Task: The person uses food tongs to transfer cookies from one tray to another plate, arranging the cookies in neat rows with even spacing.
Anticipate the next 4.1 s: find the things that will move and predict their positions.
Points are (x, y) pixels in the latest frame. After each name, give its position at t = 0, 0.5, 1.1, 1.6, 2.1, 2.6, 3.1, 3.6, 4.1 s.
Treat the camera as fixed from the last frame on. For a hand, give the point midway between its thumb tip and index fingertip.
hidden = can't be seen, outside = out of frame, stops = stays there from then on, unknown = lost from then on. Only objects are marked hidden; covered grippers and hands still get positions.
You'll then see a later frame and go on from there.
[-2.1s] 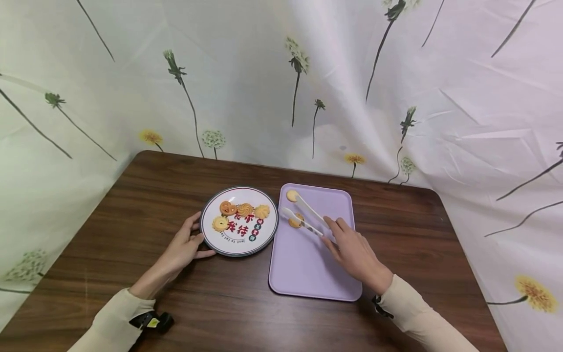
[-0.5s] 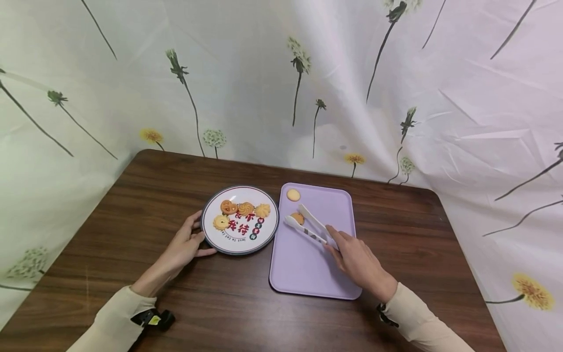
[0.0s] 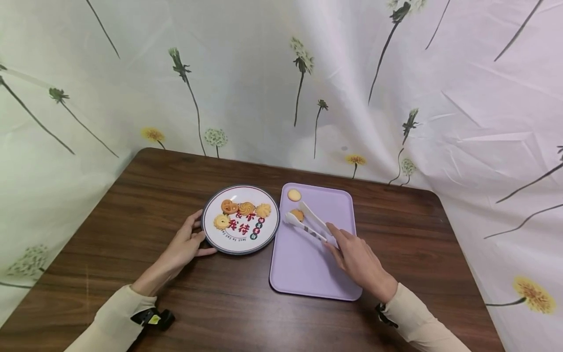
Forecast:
white food tongs: (311, 225) (306, 221) (287, 219) (269, 224) (258, 227) (255, 229) (255, 229) (268, 213) (301, 203)
round golden-brown cookie: (296, 216) (289, 212) (268, 211) (251, 218) (243, 223) stops
right hand: (313, 235) (308, 230) (289, 228) (272, 231) (263, 234) (261, 235) (262, 235) (273, 221) (301, 211)

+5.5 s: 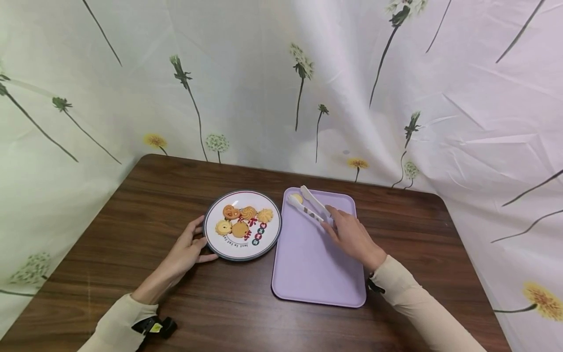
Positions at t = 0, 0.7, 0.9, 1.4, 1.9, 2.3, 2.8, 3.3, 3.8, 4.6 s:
white food tongs: (311, 209) (310, 209) (310, 208) (312, 207) (308, 205) (294, 217) (281, 232) (277, 236) (276, 236) (311, 224)
round pale yellow cookie: (296, 199) (296, 199) (296, 199) (297, 198) (293, 197) (277, 207) (264, 225) (261, 230) stops
right hand: (312, 215) (309, 215) (310, 214) (312, 215) (310, 215) (298, 225) (287, 239) (283, 243) (283, 243) (314, 235)

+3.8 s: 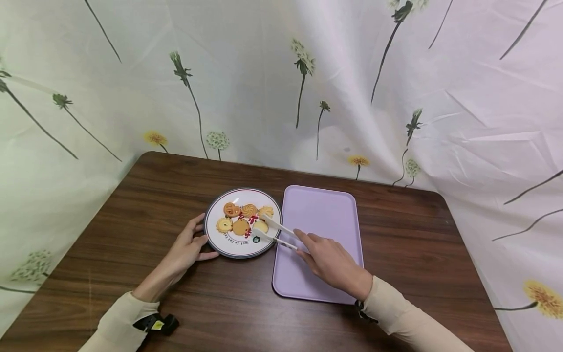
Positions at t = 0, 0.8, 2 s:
white food tongs: (277, 234) (312, 222) (387, 226)
right hand: (284, 241) (315, 233) (380, 242)

